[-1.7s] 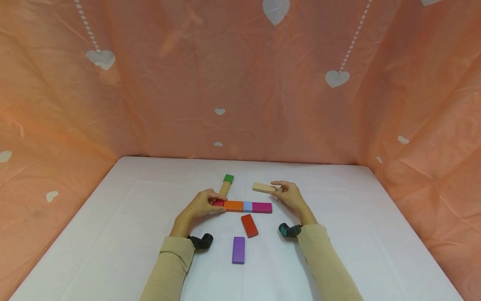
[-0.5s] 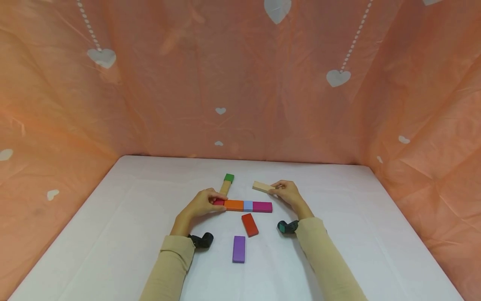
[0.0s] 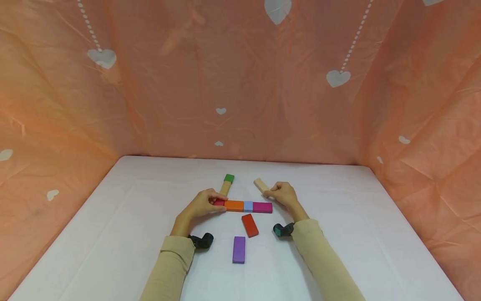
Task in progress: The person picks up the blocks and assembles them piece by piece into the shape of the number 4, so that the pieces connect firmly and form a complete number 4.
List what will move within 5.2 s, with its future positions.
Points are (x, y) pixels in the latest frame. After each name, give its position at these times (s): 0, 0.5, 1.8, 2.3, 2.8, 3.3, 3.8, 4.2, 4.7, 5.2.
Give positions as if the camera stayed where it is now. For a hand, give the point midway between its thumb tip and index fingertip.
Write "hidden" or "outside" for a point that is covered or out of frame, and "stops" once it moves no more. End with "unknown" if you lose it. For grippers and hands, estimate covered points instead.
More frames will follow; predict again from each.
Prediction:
right hand: (265, 194) (264, 189) (260, 182) (260, 184) (260, 184) (261, 184) (259, 184) stops

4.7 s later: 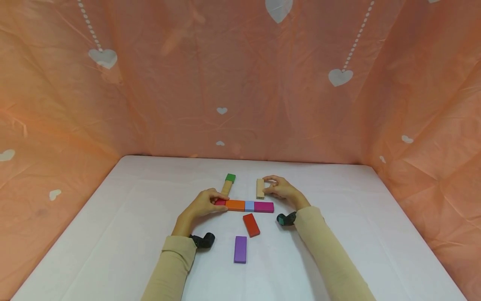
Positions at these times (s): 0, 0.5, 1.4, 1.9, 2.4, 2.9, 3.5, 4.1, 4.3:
plain wooden block: (260, 188) (259, 189) (256, 189) (254, 190) (253, 189) stops
right hand: (261, 185) (258, 186) (256, 186) (254, 187) stops

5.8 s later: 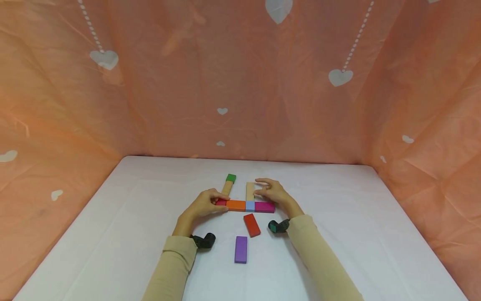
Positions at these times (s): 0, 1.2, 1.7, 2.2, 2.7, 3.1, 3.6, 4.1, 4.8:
right hand: (252, 187) (253, 194) (252, 199) (251, 207) (252, 214) (252, 221) (252, 225) stops

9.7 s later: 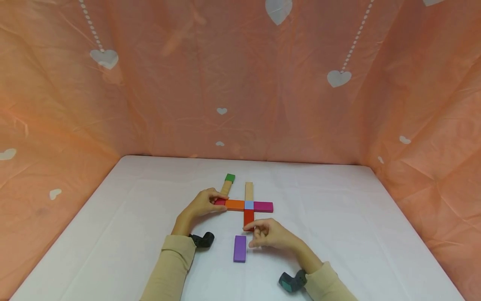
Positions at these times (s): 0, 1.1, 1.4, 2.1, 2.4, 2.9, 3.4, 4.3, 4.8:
purple block: (240, 249) (240, 249) (240, 249) (240, 249) (241, 249) (243, 249) (246, 249) (250, 249) (250, 247)
right hand: (243, 239) (237, 255) (237, 255) (237, 254) (239, 253) (240, 253) (244, 253) stops

